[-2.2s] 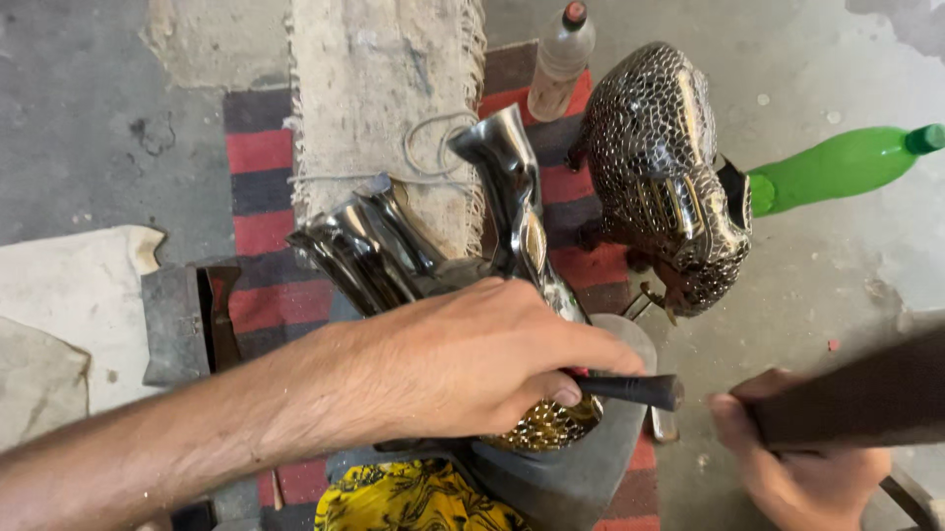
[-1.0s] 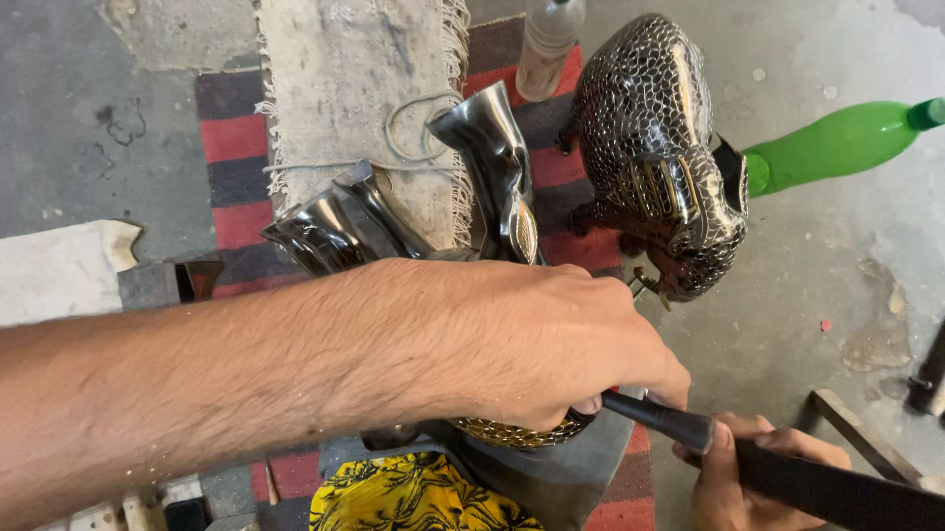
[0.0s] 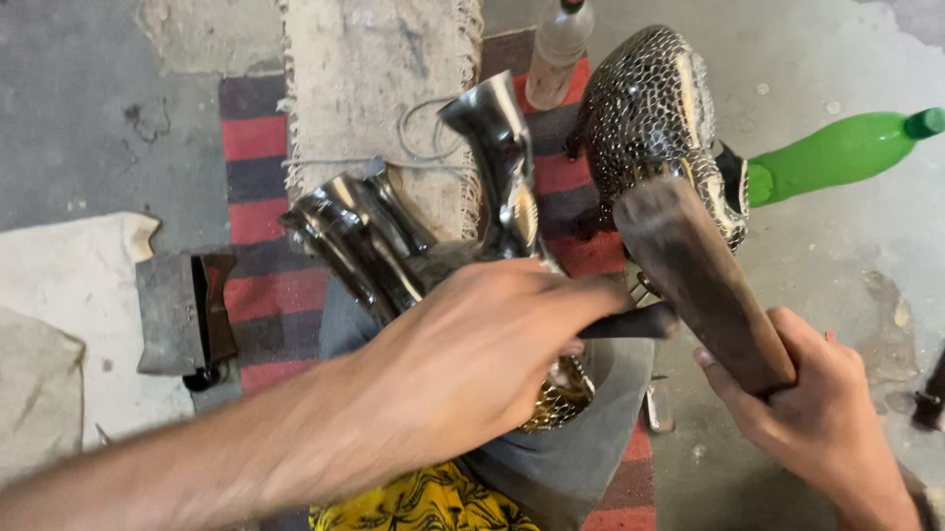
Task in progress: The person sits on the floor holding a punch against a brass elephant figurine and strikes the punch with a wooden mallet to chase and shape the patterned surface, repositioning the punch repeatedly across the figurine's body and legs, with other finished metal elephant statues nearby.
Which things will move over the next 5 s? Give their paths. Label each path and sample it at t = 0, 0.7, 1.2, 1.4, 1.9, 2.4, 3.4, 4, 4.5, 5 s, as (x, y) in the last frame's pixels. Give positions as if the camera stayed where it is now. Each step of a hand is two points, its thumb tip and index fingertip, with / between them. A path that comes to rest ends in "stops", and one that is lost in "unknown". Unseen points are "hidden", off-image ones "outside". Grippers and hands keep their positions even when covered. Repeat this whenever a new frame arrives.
dark metal punch: (628, 324) (521, 292) (550, 295) (555, 296) (560, 293) (598, 305) (672, 398) (502, 253) (477, 255) (466, 278)
flat wooden mallet stick: (704, 288) (765, 99) (563, 181) (787, 101) (798, 118) (625, 247) (810, 434) (882, 476) (782, 33) (469, 207)
left hand: (547, 343)/(639, 299) (531, 332)/(515, 267) (554, 339)/(542, 274) (549, 335)/(545, 269) (553, 334)/(549, 271) (581, 336)/(602, 277) (564, 384)/(697, 374) (499, 302)/(505, 231) (483, 301)/(463, 232) (493, 304)/(463, 259)
right hand: (717, 363)/(753, 367) (755, 273)/(773, 257) (731, 258)/(741, 196) (691, 219)/(708, 182) (760, 254)/(779, 236) (735, 304)/(758, 258) (638, 404)/(655, 408) (786, 490)/(826, 457) (717, 134)/(712, 122) (679, 195)/(615, 114)

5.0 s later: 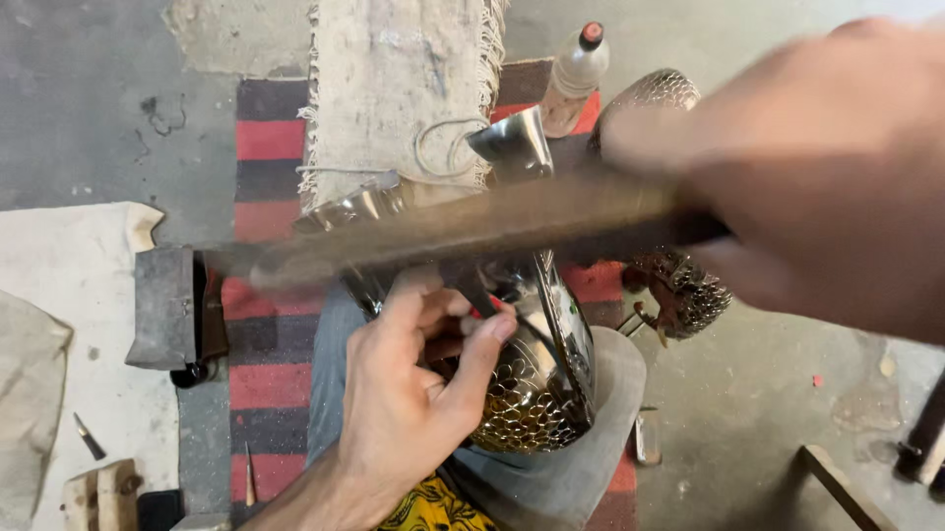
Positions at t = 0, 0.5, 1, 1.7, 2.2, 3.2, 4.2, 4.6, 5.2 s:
dark metal punch: (478, 296) (493, 293) (565, 289) (587, 312) (571, 288) (524, 278) (481, 318) (520, 284) (555, 299)
flat wooden mallet stick: (487, 229) (480, 220) (660, 134) (896, 354) (777, 164) (585, 136) (525, 254) (509, 100) (703, 121)
left hand: (503, 324)/(477, 278) (510, 326)/(489, 275) (548, 332)/(560, 264) (548, 341)/(592, 287) (545, 330)/(572, 256) (516, 328)/(525, 263) (501, 340)/(477, 300) (514, 338)/(518, 255) (535, 338)/(549, 275)
right hand: (690, 235)/(635, 153) (720, 245)/(657, 163) (718, 278)/(745, 234) (787, 355)/(829, 355) (773, 298)/(813, 286) (696, 252)/(713, 202) (707, 244)/(658, 186) (736, 245)/(743, 185) (732, 295)/(758, 257)

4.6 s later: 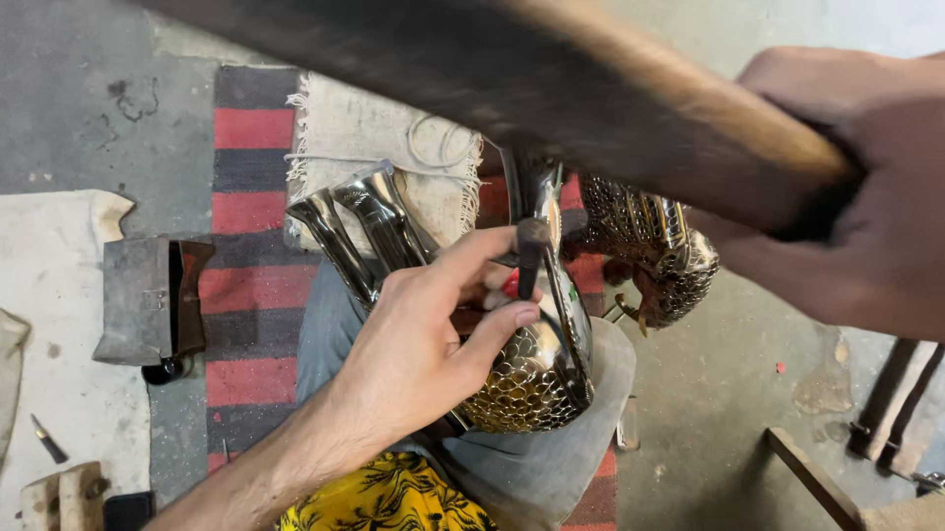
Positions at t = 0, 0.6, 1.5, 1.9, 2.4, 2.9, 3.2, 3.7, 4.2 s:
dark metal punch: (529, 265) (562, 280) (583, 278) (586, 289) (571, 277) (507, 276) (486, 312) (603, 295) (640, 349)
flat wooden mallet stick: (517, 89) (692, 117) (812, 222) (672, 257) (637, 219) (542, 127) (522, 254) (869, 124) (837, 407)
left hand: (523, 317)/(526, 237) (543, 317)/(555, 257) (548, 314)/(584, 251) (549, 320)/(589, 266) (546, 311)/(576, 250) (508, 319)/(503, 268) (498, 331)/(475, 303) (569, 330)/(607, 268) (559, 335)/(646, 335)
right hand: (727, 230)/(736, 173) (717, 281)/(741, 245) (712, 347)/(727, 333) (707, 324)/(741, 316) (701, 292)/(740, 272) (693, 256)/(703, 207) (691, 258)/(650, 208) (714, 274)/(743, 258) (725, 389)/(754, 388)

